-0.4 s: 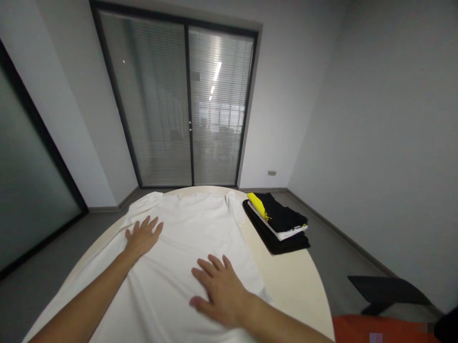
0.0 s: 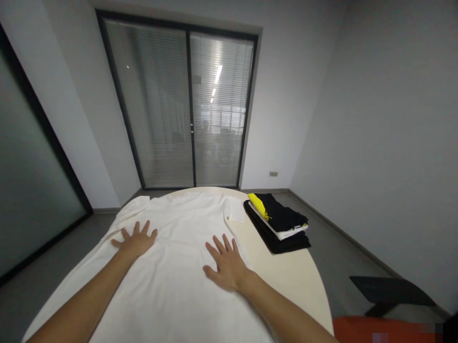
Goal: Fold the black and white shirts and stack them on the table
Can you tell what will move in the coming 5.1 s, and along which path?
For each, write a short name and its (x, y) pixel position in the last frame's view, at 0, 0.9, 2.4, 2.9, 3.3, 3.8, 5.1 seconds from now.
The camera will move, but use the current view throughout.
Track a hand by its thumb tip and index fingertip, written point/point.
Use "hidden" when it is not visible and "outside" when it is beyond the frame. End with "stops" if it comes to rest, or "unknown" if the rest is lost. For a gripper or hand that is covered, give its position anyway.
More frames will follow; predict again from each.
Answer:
white T-shirt: (170, 265) (175, 258) (170, 262) (167, 262) (167, 263) (165, 262) (177, 257)
left hand: (155, 231)/(146, 224) (186, 212)/(180, 207) (195, 227)/(191, 219) (194, 230)/(191, 218) (196, 231)/(192, 218) (194, 228)/(192, 219) (205, 220)/(207, 213)
right hand: (204, 271)/(207, 245) (202, 251)/(207, 231) (212, 234)/(215, 226) (238, 214)/(240, 214) (240, 217)/(238, 213) (233, 205)/(227, 197) (217, 224)/(220, 215)

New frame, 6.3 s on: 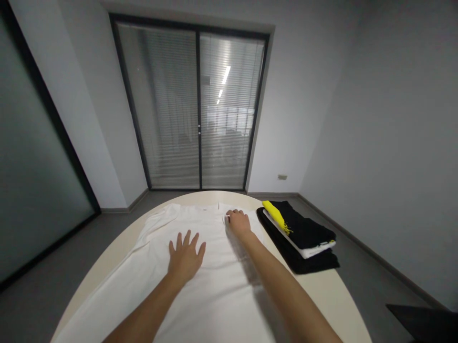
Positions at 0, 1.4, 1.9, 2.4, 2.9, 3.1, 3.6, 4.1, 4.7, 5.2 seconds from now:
white T-shirt: (190, 276) (192, 275) (194, 276) (194, 266) (192, 271) (191, 272) (185, 273) (183, 274) (184, 275) (192, 271)
left hand: (202, 245)/(198, 234) (204, 244)/(198, 231) (205, 235)/(198, 224) (205, 224)/(198, 216) (208, 240)/(202, 227) (209, 242)/(203, 228) (205, 239)/(203, 228) (203, 242)/(203, 230) (203, 242)/(204, 229) (211, 233)/(210, 223)
right hand: (230, 217)/(227, 215) (225, 214)/(228, 210) (229, 233)/(240, 224) (239, 217)/(240, 215) (251, 222)/(256, 221) (254, 221)/(256, 219) (230, 222)/(225, 215) (222, 240)/(225, 235) (211, 267)/(216, 247) (222, 251)/(227, 240)

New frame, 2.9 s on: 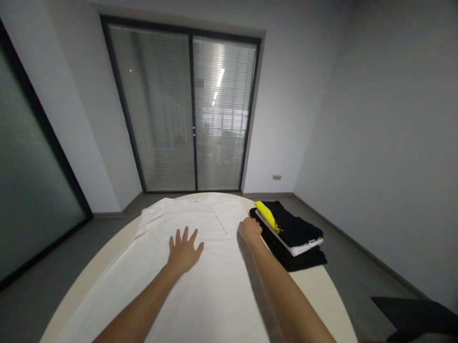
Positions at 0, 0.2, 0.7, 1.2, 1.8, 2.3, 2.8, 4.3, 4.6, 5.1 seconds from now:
white T-shirt: (185, 272) (183, 274) (177, 275) (175, 276) (175, 277) (184, 273) (182, 280) stops
left hand: (200, 241)/(195, 229) (202, 244)/(196, 229) (197, 240)/(196, 229) (196, 243)/(196, 231) (195, 243)/(197, 231) (204, 234)/(203, 224) (203, 244)/(202, 234) (210, 247)/(217, 238) (212, 249)/(218, 240) (215, 237)/(217, 229)
right hand: (244, 222)/(248, 221) (246, 221)/(248, 219) (222, 222)/(217, 216) (214, 241)/(217, 236) (203, 267)/(208, 247) (213, 252)/(219, 240) (218, 263)/(221, 248) outside outside outside

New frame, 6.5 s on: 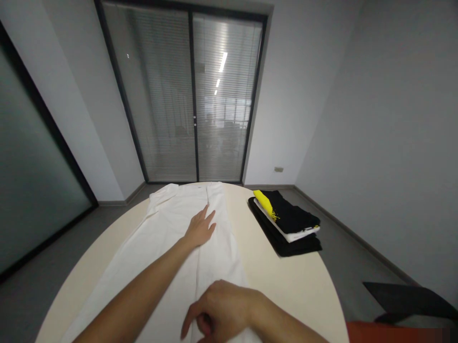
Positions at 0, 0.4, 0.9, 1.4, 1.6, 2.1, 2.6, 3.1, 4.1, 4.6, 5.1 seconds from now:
left hand: (213, 224)/(213, 212) (211, 240)/(212, 227) (212, 246)/(212, 232) (210, 248)/(214, 233) (210, 248)/(214, 233) (210, 247)/(212, 232) (205, 242)/(209, 228) (206, 243)/(207, 228) (207, 241)/(210, 227) (212, 241)/(210, 227) (215, 240)/(210, 225)
right hand: outside/(184, 342) (212, 324)/(200, 321) (232, 232)/(229, 227) (232, 224)/(233, 224) (231, 217)/(235, 223) (215, 203)/(225, 203) (210, 200)/(217, 201) (211, 199)/(213, 200) (215, 212)/(218, 207) (235, 222)/(238, 224) (215, 233)/(218, 219)

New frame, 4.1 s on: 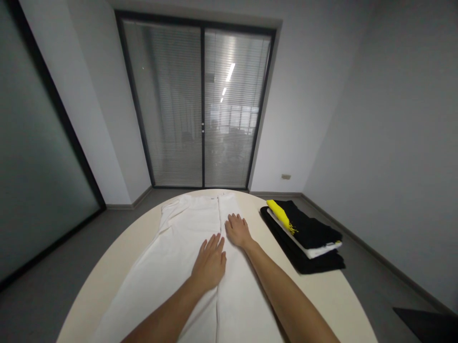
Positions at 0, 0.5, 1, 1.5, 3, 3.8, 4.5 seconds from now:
white T-shirt: (192, 269) (193, 275) (198, 276) (222, 275) (215, 268) (215, 269) (215, 264)
left hand: (222, 253)/(224, 238) (228, 254)/(224, 239) (230, 252)/(224, 236) (256, 252)/(246, 236) (167, 227)/(147, 214) (185, 221)/(185, 214) (177, 207)/(176, 204)
right hand: (229, 222)/(230, 216) (250, 233)/(253, 236) (231, 245)/(232, 229) (252, 245)/(252, 232) (235, 235)/(237, 226) stops

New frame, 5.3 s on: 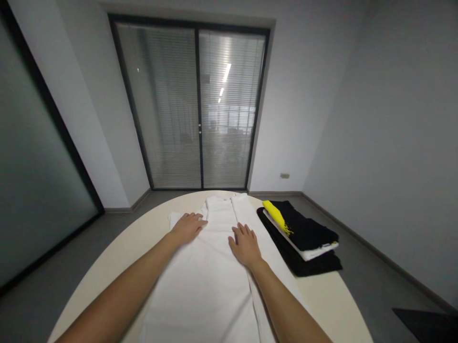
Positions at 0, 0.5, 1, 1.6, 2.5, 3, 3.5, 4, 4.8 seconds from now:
left hand: (201, 227)/(207, 223) (166, 205)/(165, 196) (167, 227)/(159, 217) (146, 218)/(146, 211) (167, 228)/(160, 224) (148, 227)/(145, 221) (151, 214)/(154, 197) (189, 214)/(199, 201) (189, 238)/(192, 226)

